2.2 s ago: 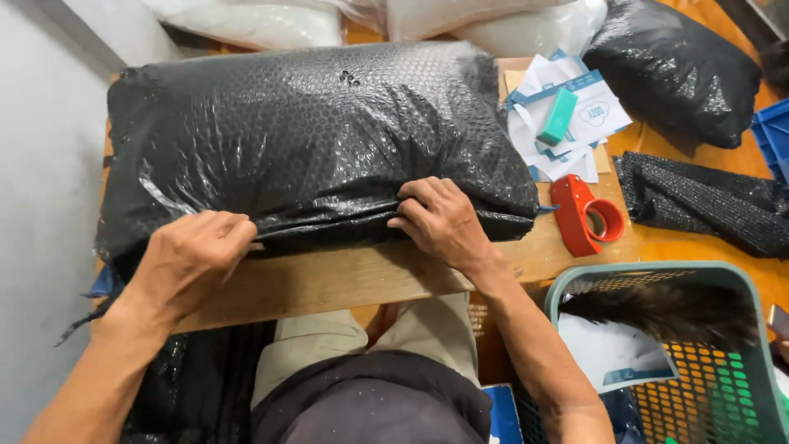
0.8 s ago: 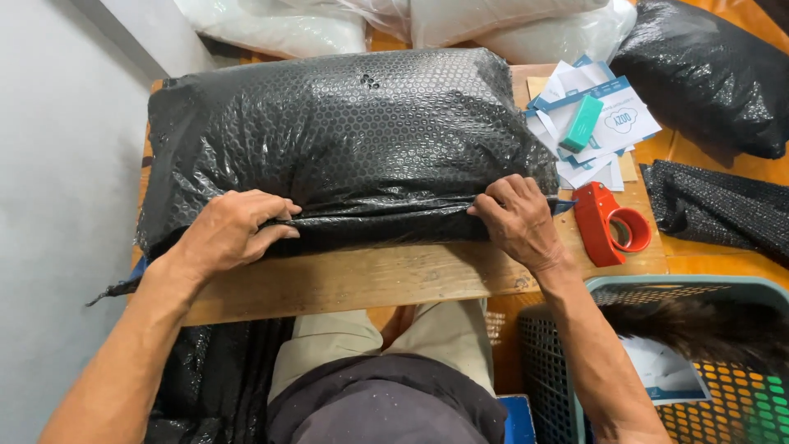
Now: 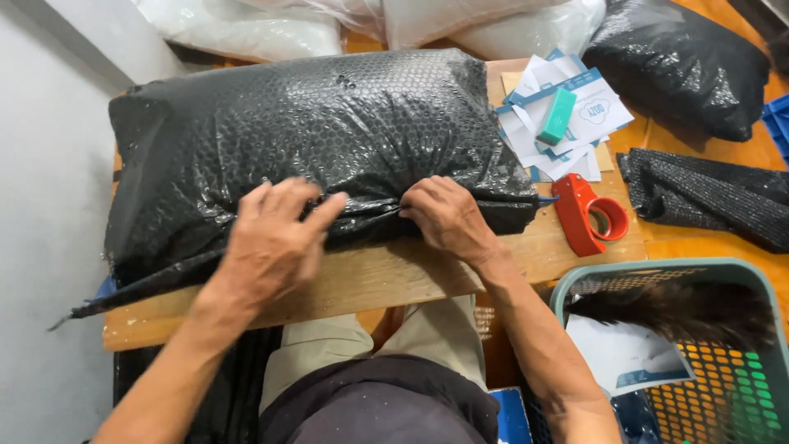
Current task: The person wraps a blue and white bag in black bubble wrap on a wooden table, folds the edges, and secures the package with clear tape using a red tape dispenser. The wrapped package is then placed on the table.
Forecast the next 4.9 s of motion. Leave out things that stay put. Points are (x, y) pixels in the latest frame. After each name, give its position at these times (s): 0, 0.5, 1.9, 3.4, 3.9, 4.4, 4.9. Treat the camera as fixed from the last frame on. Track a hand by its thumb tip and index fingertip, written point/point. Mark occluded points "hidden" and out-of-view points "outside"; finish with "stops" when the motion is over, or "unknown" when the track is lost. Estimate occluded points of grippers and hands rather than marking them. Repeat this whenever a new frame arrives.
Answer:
red tape dispenser: (587, 216) (587, 216) (587, 205) (396, 207) (397, 201) (387, 203) (383, 202)
left hand: (317, 237)/(334, 201) (359, 219)/(362, 171) (359, 217)/(373, 199) (385, 150)/(380, 157) (378, 122)/(381, 129) (350, 85)/(357, 101) (339, 84)/(346, 103)
right hand: (399, 207)/(404, 207) (396, 207)/(402, 203) (572, 213)/(594, 219) (411, 214)/(407, 219) (408, 211)/(407, 214) (394, 208)/(397, 211) (392, 209)/(396, 213)

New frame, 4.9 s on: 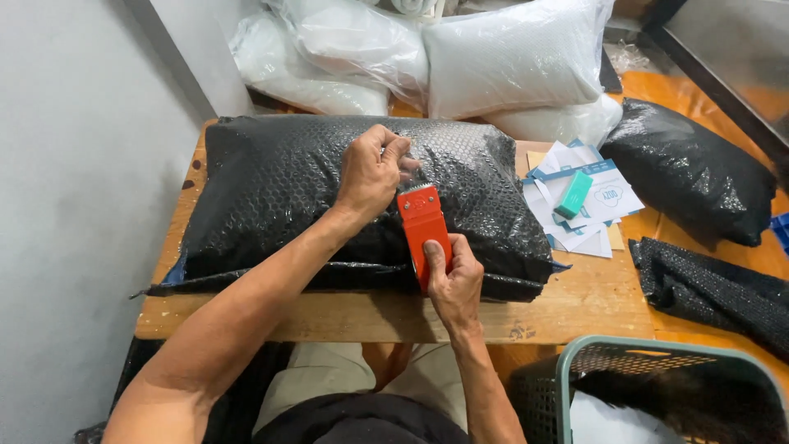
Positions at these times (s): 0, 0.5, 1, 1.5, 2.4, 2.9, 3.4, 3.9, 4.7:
red tape dispenser: (424, 234) (421, 263) (422, 288) (416, 281) (499, 262) (602, 279) (594, 292) stops
piece of clear tape: hidden hidden (402, 217) (404, 224) (481, 305) (431, 298) (426, 303) (414, 346) (423, 392)
left hand: (408, 136)/(409, 151) (402, 161)/(397, 177) (394, 166)/(394, 183) (400, 209)/(401, 216) (468, 322)/(487, 325) (406, 278)/(417, 281) (375, 269)/(412, 284) (372, 293)/(413, 324) (346, 345)/(353, 339)
right hand: (429, 243)/(431, 248) (425, 277)/(427, 281) (425, 301)/(427, 308) (398, 305)/(421, 308) (480, 281)/(508, 282) (579, 283)/(611, 293) (446, 329)/(465, 324) (428, 383)/(425, 381) (428, 380)/(434, 379)

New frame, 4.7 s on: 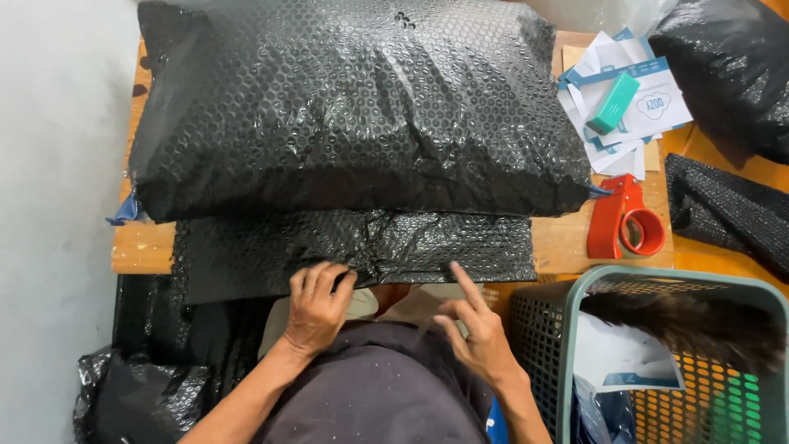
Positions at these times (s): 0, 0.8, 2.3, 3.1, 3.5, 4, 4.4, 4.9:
black bubble-wrapped bag: (357, 113) (363, 92) (371, 99) (388, 84) (377, 91) (405, 102) (385, 102) (391, 95)
piece of clear tape: (432, 328) (488, 215) (478, 207) (500, 152) (469, 149) (498, 161) (535, 137) (466, 164)
left hand: (346, 281)/(353, 274) (327, 153)/(329, 145) (360, 160)/(334, 138) (288, 213)/(275, 172) (267, 199)/(205, 96) (260, 175)/(236, 85) (426, 160)/(420, 155) (413, 133)/(429, 124)
right hand: (436, 316)/(444, 315) (505, 188)/(511, 206) (497, 216)/(494, 141) (510, 149)/(507, 109) (498, 156)/(509, 104) (519, 166)/(534, 129) (558, 144)/(545, 117) (459, 184)/(503, 85)

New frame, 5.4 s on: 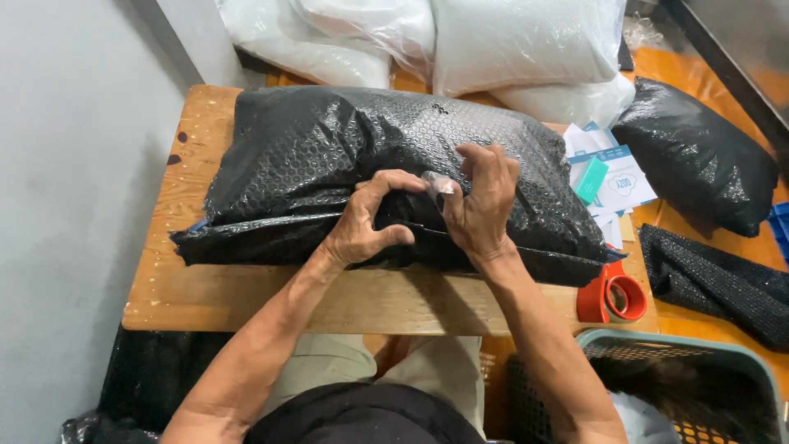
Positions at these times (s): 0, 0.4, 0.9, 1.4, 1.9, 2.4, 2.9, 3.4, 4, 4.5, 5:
piece of clear tape: (436, 186) (421, 192) (429, 209) (428, 203) (508, 205) (449, 280) (424, 235) (418, 232) (412, 233) (413, 215) (423, 210)
left hand: (420, 240)/(423, 187) (409, 208)/(414, 159) (413, 218)/(417, 167) (414, 212)/(416, 167) (428, 240)/(418, 217) (423, 227)/(416, 216) (423, 220)/(412, 205) (401, 224)/(394, 212) (403, 216)/(395, 208) (406, 225)/(394, 208) (410, 220)/(401, 200)
right hand: (443, 199)/(456, 152) (426, 197)/(447, 146) (452, 205)/(453, 171) (465, 200)/(456, 193) (513, 188)/(524, 181) (459, 279)/(459, 268) (430, 239)/(430, 222) (426, 238)/(426, 220) (418, 241)/(418, 226) (420, 221)/(421, 212) (424, 220)/(440, 206)

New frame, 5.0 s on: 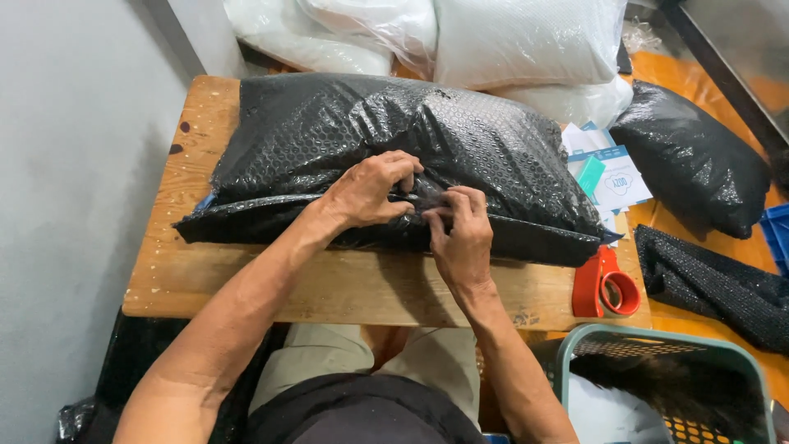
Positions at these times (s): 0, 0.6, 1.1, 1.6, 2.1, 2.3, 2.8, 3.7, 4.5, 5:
black bubble-wrapped bag: (397, 165) (398, 165) (397, 167) (398, 168) (399, 169) (401, 169) (401, 169) (408, 174) (393, 191) (386, 206)
left hand: (411, 210)/(404, 190) (409, 216)/(406, 193) (405, 219)/(408, 187) (406, 220)/(412, 195) (404, 220)/(411, 192) (404, 214)/(406, 192) (404, 211)/(403, 198) (314, 132)/(302, 100) (348, 225)/(306, 182) (403, 251)/(376, 223)
right hand: (425, 210)/(442, 197) (423, 205)/(455, 201) (427, 182)/(461, 200) (423, 196)/(463, 198) (427, 208)/(461, 198) (420, 193)/(460, 195) (416, 247)/(455, 199) (445, 249)/(489, 242) (420, 114)/(451, 119) (375, 156)/(382, 116)

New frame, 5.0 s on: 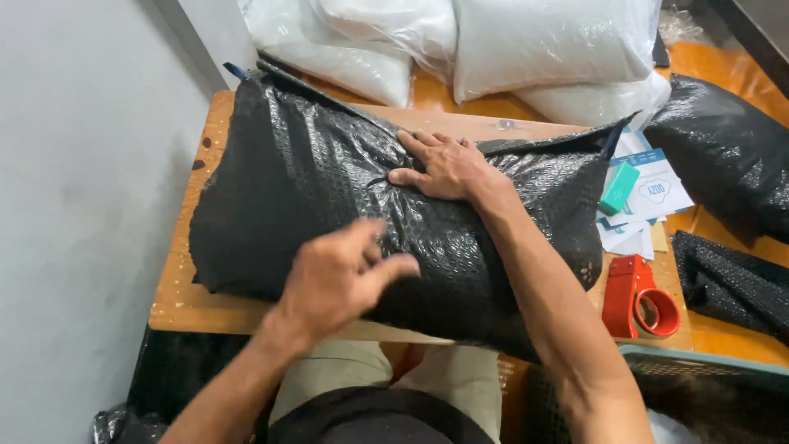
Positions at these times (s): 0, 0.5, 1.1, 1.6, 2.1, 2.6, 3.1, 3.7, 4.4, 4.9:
black bubble-wrapped bag: (401, 224) (404, 221) (393, 218) (434, 120) (383, 176) (385, 220) (389, 216) (399, 219) (393, 218) (389, 204)
left hand: (417, 277)/(390, 245) (400, 158)/(363, 125) (351, 116)/(314, 95) (291, 52)/outside (241, 190)/(142, 175) (245, 304)/(191, 254) (304, 229)/(285, 168) (278, 90)/(270, 95) (260, 82)/(243, 86) (324, 183)/(317, 142)
right hand: (389, 175)/(396, 131) (418, 152)/(463, 145) (514, 141)/(561, 140) (595, 99)/(739, 47) (543, 282)/(619, 271) (482, 325)/(546, 266) (510, 246)/(550, 199) (549, 106)/(562, 107) (569, 94)/(573, 107) (494, 222)/(517, 176)

